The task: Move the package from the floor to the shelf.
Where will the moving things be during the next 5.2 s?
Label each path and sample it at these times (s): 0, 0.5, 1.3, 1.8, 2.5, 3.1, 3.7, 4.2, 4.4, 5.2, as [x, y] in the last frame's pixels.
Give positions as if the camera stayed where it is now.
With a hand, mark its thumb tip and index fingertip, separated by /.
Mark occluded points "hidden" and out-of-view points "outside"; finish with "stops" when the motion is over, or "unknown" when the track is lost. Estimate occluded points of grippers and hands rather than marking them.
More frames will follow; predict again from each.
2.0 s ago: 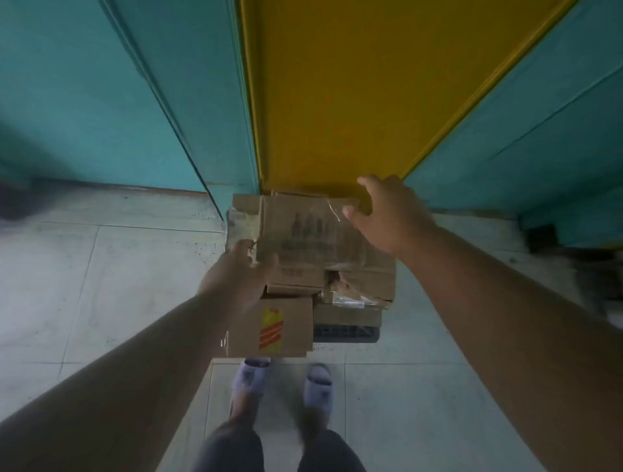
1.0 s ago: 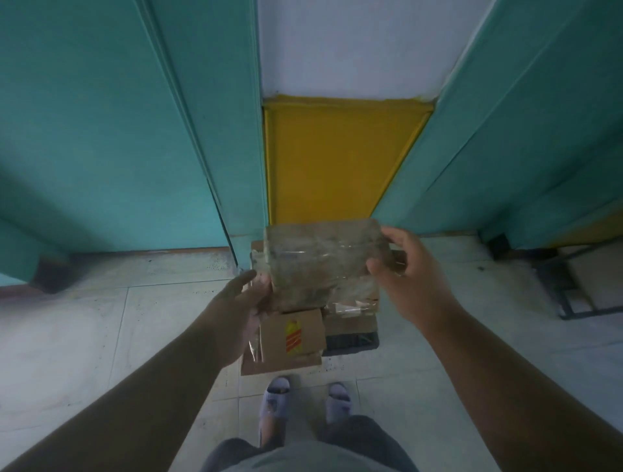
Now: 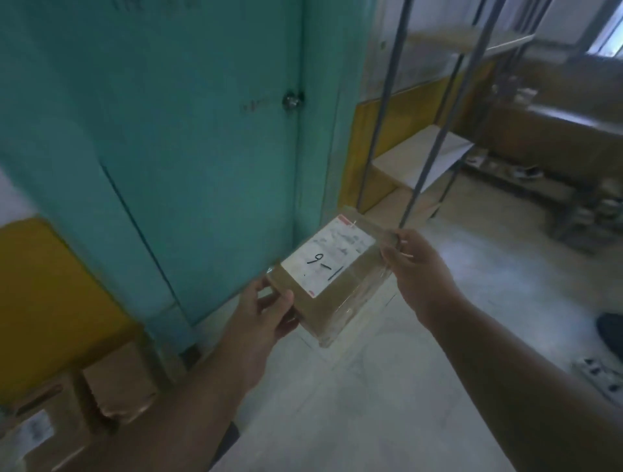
tape-wrapped cardboard box marked 1-6: [333, 272] [477, 200] [575, 123] [576, 73] outside [466, 22] stops
left hand: [294, 293]/[284, 279] [445, 206]/[436, 193] [553, 123]/[551, 108] [568, 60]/[567, 47] outside outside outside outside [572, 16]/[555, 13] [486, 196]/[477, 190]
right hand: [377, 244]/[376, 243] [519, 184]/[536, 176] [602, 113]/outside [598, 78]/[615, 68] [553, 6]/[548, 7] [507, 4]/outside outside outside outside [552, 65]/[524, 45]

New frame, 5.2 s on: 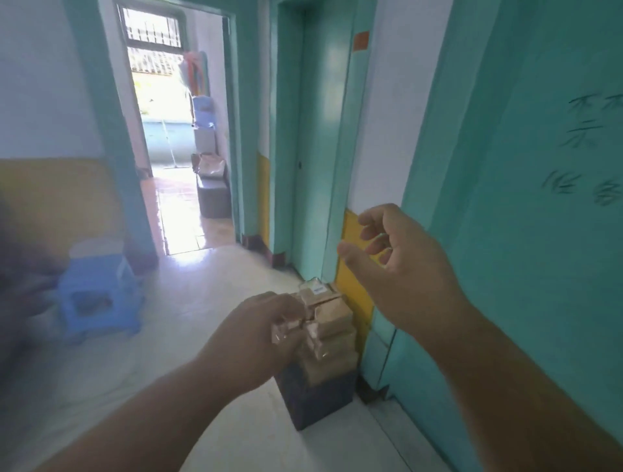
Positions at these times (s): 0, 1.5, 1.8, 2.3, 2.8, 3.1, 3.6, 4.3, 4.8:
small brown box with shipping label marked 1-7: [333, 316] [333, 316] [333, 316] [331, 297] [318, 252] [322, 243] [326, 296] outside hidden
left hand: [303, 331]/[307, 314] [309, 283]/[310, 284] [316, 303]/[315, 302] [315, 294]/[316, 293] [301, 248]/[306, 248] [307, 231]/[311, 235] [325, 275]/[323, 280] outside unknown
right hand: [338, 239]/[355, 220] [330, 254]/[339, 256] [337, 296]/[349, 295] [338, 285]/[351, 282] [318, 248]/[335, 237] [323, 232]/[342, 228] [317, 279]/[344, 290] outside unknown

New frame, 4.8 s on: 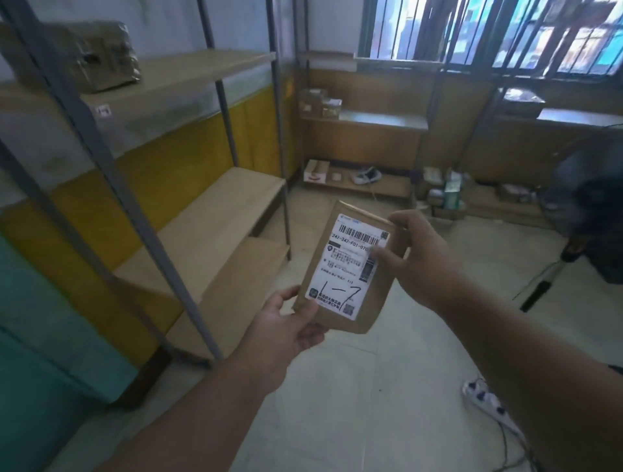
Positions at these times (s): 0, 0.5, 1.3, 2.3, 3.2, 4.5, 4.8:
small brown box with shipping label marked 1-7: [350, 266] [291, 192] [226, 202] [177, 240] [192, 211] hidden hidden
left hand: [318, 305]/[308, 288] [278, 223]/[266, 219] [232, 220]/[228, 233] [189, 259]/[186, 270] [232, 264]/[219, 279] unknown
right hand: [371, 248]/[383, 224] [303, 183]/[305, 169] [228, 205]/[219, 196] [175, 240]/[156, 233] [221, 242]/[201, 244] unknown

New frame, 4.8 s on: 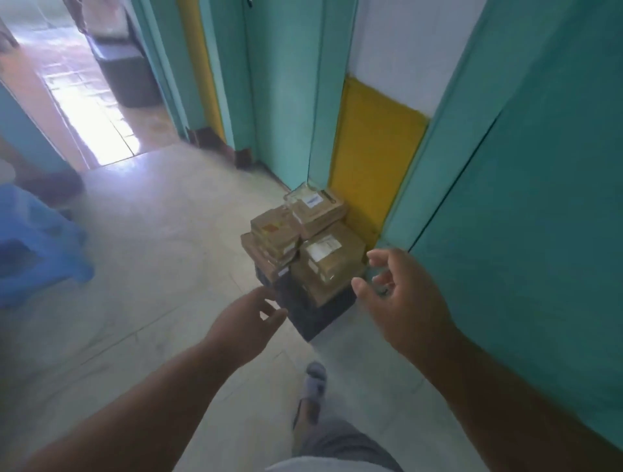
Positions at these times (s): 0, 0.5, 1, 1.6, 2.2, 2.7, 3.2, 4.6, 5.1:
flat cardboard box with black print and barcode sticker: [316, 206] [316, 206] [316, 206] [315, 209] [284, 194] [287, 197] [285, 182] [493, 366] outside
flat plain cardboard box marked 1-8: hidden hidden hidden hidden [319, 203] [322, 203] [320, 173] outside hidden
left hand: [284, 306]/[279, 295] [268, 197]/[267, 193] [284, 189]/[285, 189] [293, 210]/[296, 209] [273, 191]/[271, 193] [274, 194]/[273, 194] [271, 182]/[271, 182] [441, 334]/[445, 330] outside
right hand: [354, 280]/[365, 258] [306, 151]/[316, 141] [320, 159]/[332, 155] [327, 202]/[340, 197] [318, 204]/[334, 203] [318, 207]/[333, 214] [314, 183]/[326, 183] outside unknown

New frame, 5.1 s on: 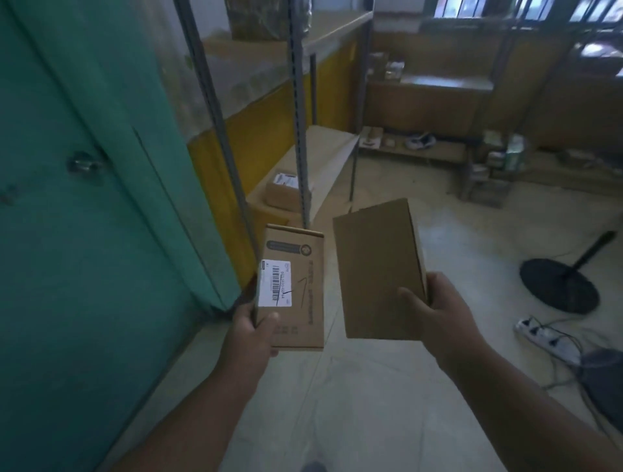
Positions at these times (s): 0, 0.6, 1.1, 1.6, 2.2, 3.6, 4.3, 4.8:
flat cardboard box with black print and barcode sticker: [291, 288] [390, 184] [363, 143] [355, 146] [333, 151] [311, 169] [347, 121] hidden
flat plain cardboard box marked 1-8: [380, 272] [448, 156] [408, 119] [377, 119] [353, 122] [330, 140] [353, 118] [369, 129]
left hand: [275, 313]/[272, 304] [378, 201]/[371, 200] [355, 158]/[351, 157] [358, 157]/[353, 158] [340, 160]/[336, 164] [326, 178]/[321, 185] [360, 119]/[354, 125] [387, 141]/[374, 137]
right hand: [400, 287]/[406, 282] [457, 174]/[462, 171] [416, 130]/[418, 127] [387, 124]/[388, 124] [361, 121]/[361, 124] [337, 138]/[337, 140] [355, 123]/[357, 121] [358, 116]/[345, 107]

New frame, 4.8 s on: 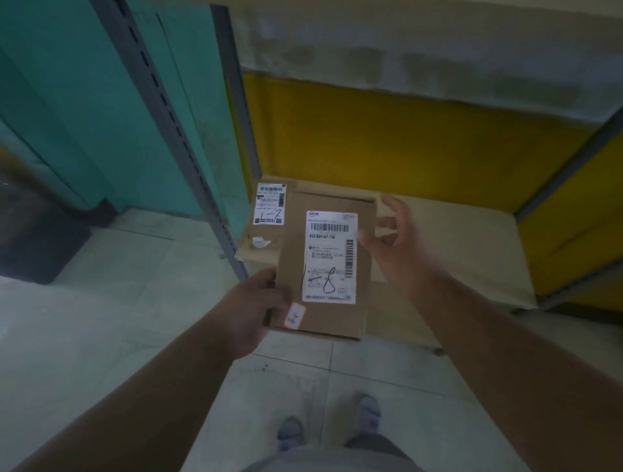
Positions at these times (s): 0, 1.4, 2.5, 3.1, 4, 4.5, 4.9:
flat plain cardboard box marked 1-8: [326, 265] [284, 330] [289, 289] [253, 299] hidden hidden hidden
left hand: [290, 313]/[310, 284] [273, 348]/[267, 348] [278, 309]/[276, 307] [224, 376]/[216, 363] outside outside outside
right hand: [358, 231]/[378, 200] [296, 317]/[306, 304] [298, 289]/[301, 278] [244, 328]/[247, 314] outside outside outside

